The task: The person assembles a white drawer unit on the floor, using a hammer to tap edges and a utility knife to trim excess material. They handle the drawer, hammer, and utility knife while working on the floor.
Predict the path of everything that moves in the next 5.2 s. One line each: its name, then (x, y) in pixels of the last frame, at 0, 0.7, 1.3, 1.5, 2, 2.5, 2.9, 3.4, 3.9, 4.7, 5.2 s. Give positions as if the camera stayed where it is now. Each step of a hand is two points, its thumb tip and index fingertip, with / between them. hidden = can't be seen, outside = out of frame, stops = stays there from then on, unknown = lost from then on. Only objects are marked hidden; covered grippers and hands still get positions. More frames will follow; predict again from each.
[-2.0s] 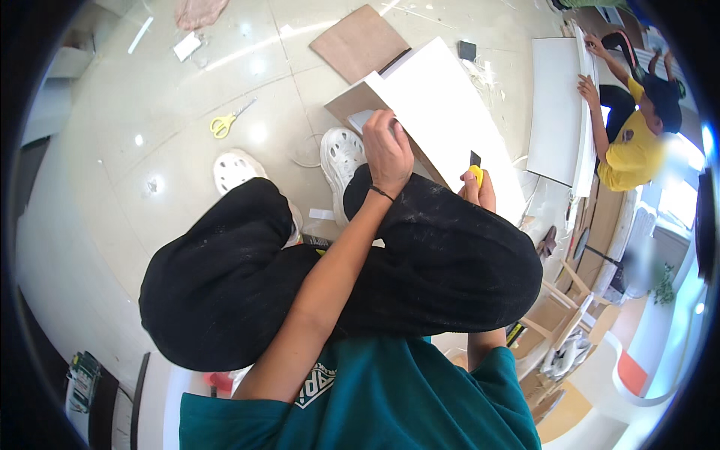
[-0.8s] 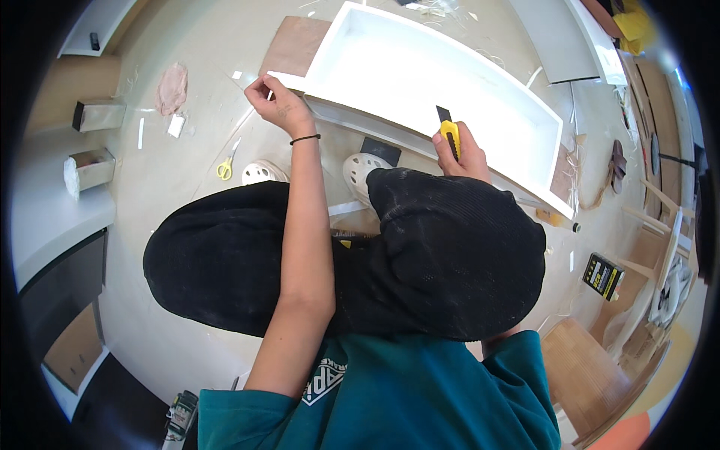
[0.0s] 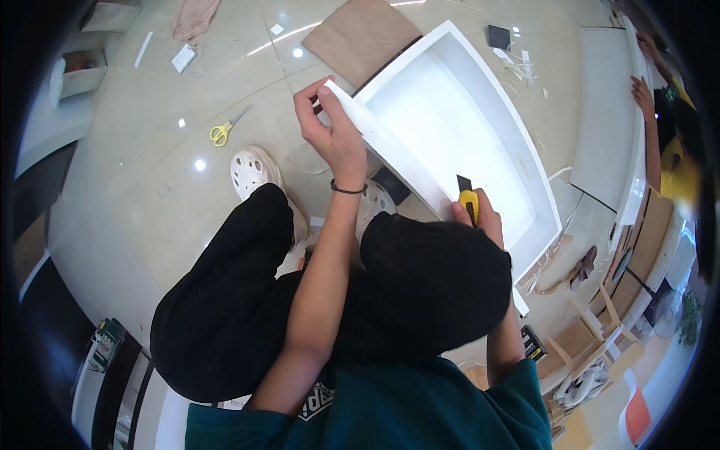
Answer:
yellow utility knife: (468, 200) (416, 160) (400, 146) (397, 138) (405, 139) (408, 141) (407, 140) (400, 133) (414, 139) (412, 132) (423, 132)
thin white edge banding strip: hidden hidden (385, 131) (390, 130) (394, 132) (397, 131) (397, 130) (397, 126) (402, 127) (399, 127) (403, 132)
left hand: (322, 88)/(328, 83) (373, 131)/(366, 124) (383, 137)/(380, 141) (385, 136)/(382, 140) (385, 138)/(386, 142) (393, 142)/(387, 148) (394, 142)/(388, 148) (394, 143)/(389, 147) (399, 142)/(395, 146) (398, 145)/(394, 147) (398, 148)/(395, 151)
right hand: (454, 200)/(462, 206) (414, 169)/(427, 161) (397, 155)/(413, 148) (396, 151)/(413, 144) (405, 153)/(421, 145) (408, 154)/(425, 147) (406, 153)/(425, 147) (398, 146)/(420, 140) (413, 153)/(436, 149) (409, 146)/(433, 146) (416, 152)/(440, 153)

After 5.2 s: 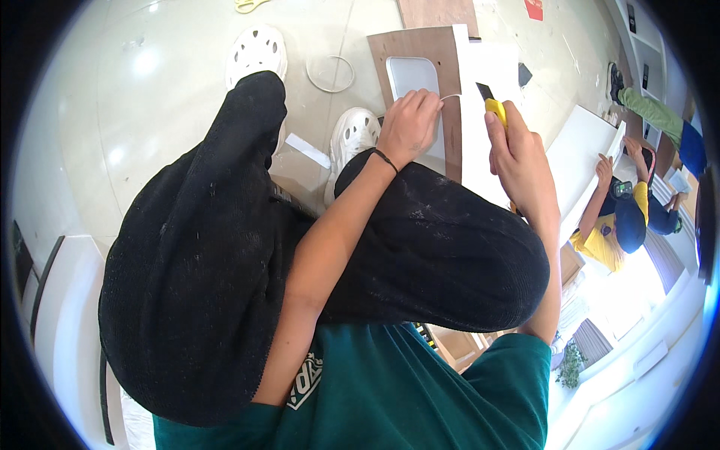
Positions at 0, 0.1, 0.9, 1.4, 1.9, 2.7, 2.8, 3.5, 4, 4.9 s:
yellow utility knife: (494, 108) (493, 118) (475, 113) (470, 105) (506, 115) (473, 123) (473, 123) (471, 114) (476, 123) (477, 132)
thin white edge banding strip: (450, 97) (450, 97) (449, 99) (446, 101) (441, 103) (454, 106) (454, 106) (455, 103) (453, 110) (451, 120)
left hand: (437, 106)/(432, 107) (439, 108)/(432, 108) (435, 111)/(430, 112) (430, 113)/(426, 111) (435, 106)/(435, 95) (449, 113)/(443, 116) (449, 112)/(443, 115) (442, 117)/(442, 112) (439, 123)/(440, 118) (432, 131)/(434, 125)
right hand: (485, 118)/(491, 129) (487, 125)/(494, 134) (472, 121)/(484, 128) (468, 113)/(478, 122) (500, 123)/(499, 125) (470, 130)/(480, 132) (471, 130)/(481, 132) (470, 122)/(478, 130) (475, 131)/(487, 140) (477, 138)/(490, 149)

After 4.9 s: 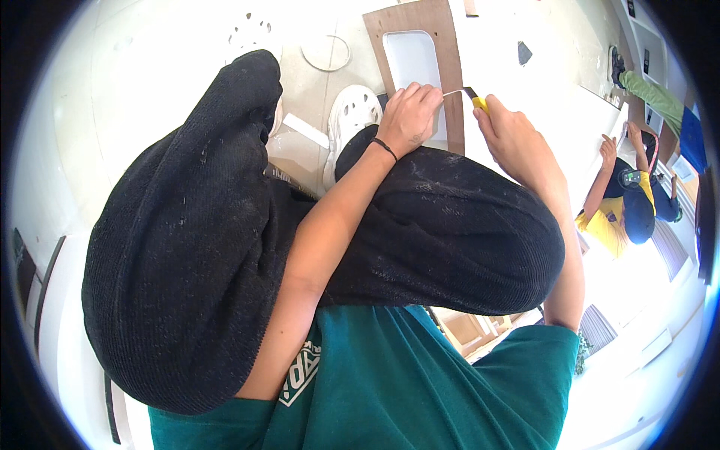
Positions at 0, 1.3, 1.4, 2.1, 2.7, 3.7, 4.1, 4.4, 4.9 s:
yellow utility knife: (478, 102) (474, 107) (470, 105) (401, 175) (371, 206) hidden hidden hidden (397, 231)
thin white edge banding strip: (451, 92) (448, 102) (446, 106) (431, 112) stops
left hand: (432, 105)/(434, 99) (422, 112)/(426, 108) (420, 114)/(423, 110) (404, 15)/(389, 0) (432, 43)/(474, 41) (244, 103)/(233, 98) (258, 90)/(238, 77) (265, 85)/(244, 75) (256, 67)/(252, 66)
right hand: (479, 108)/(492, 121) (473, 113)/(484, 123) (470, 110)/(480, 121) (409, 216)/(419, 209) (363, 205)/(373, 204) (355, 237)/(346, 239) (380, 245)/(370, 242) (380, 240)/(374, 237) (383, 233)/(388, 236)

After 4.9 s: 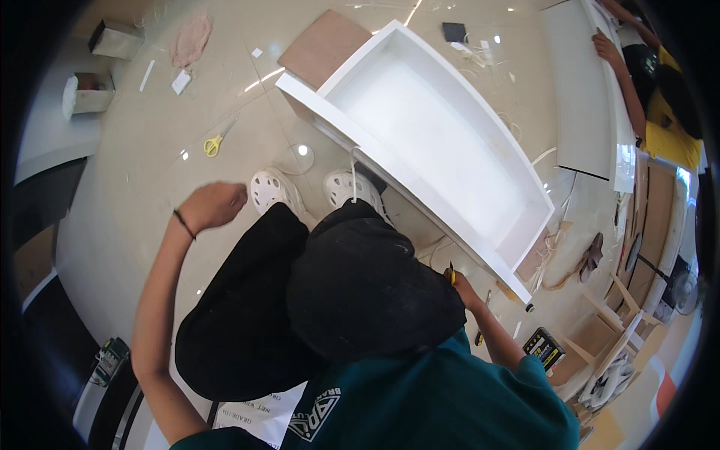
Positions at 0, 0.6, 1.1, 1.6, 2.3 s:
yellow utility knife: (452, 276) (466, 269) (459, 212) (454, 211) (424, 197)
white wooden drawer: (428, 146) (442, 149) (439, 142) (434, 138) (417, 131)
left hand: (240, 203)/(241, 202) (278, 85)/(272, 89) (327, 77)/(278, 73) (328, 75)/(281, 77) (310, 51)/(271, 57)
right hand: (437, 282)/(445, 284) (459, 273)/(468, 266) (445, 223)/(462, 204) (447, 217)/(453, 199) (417, 202)/(426, 180)

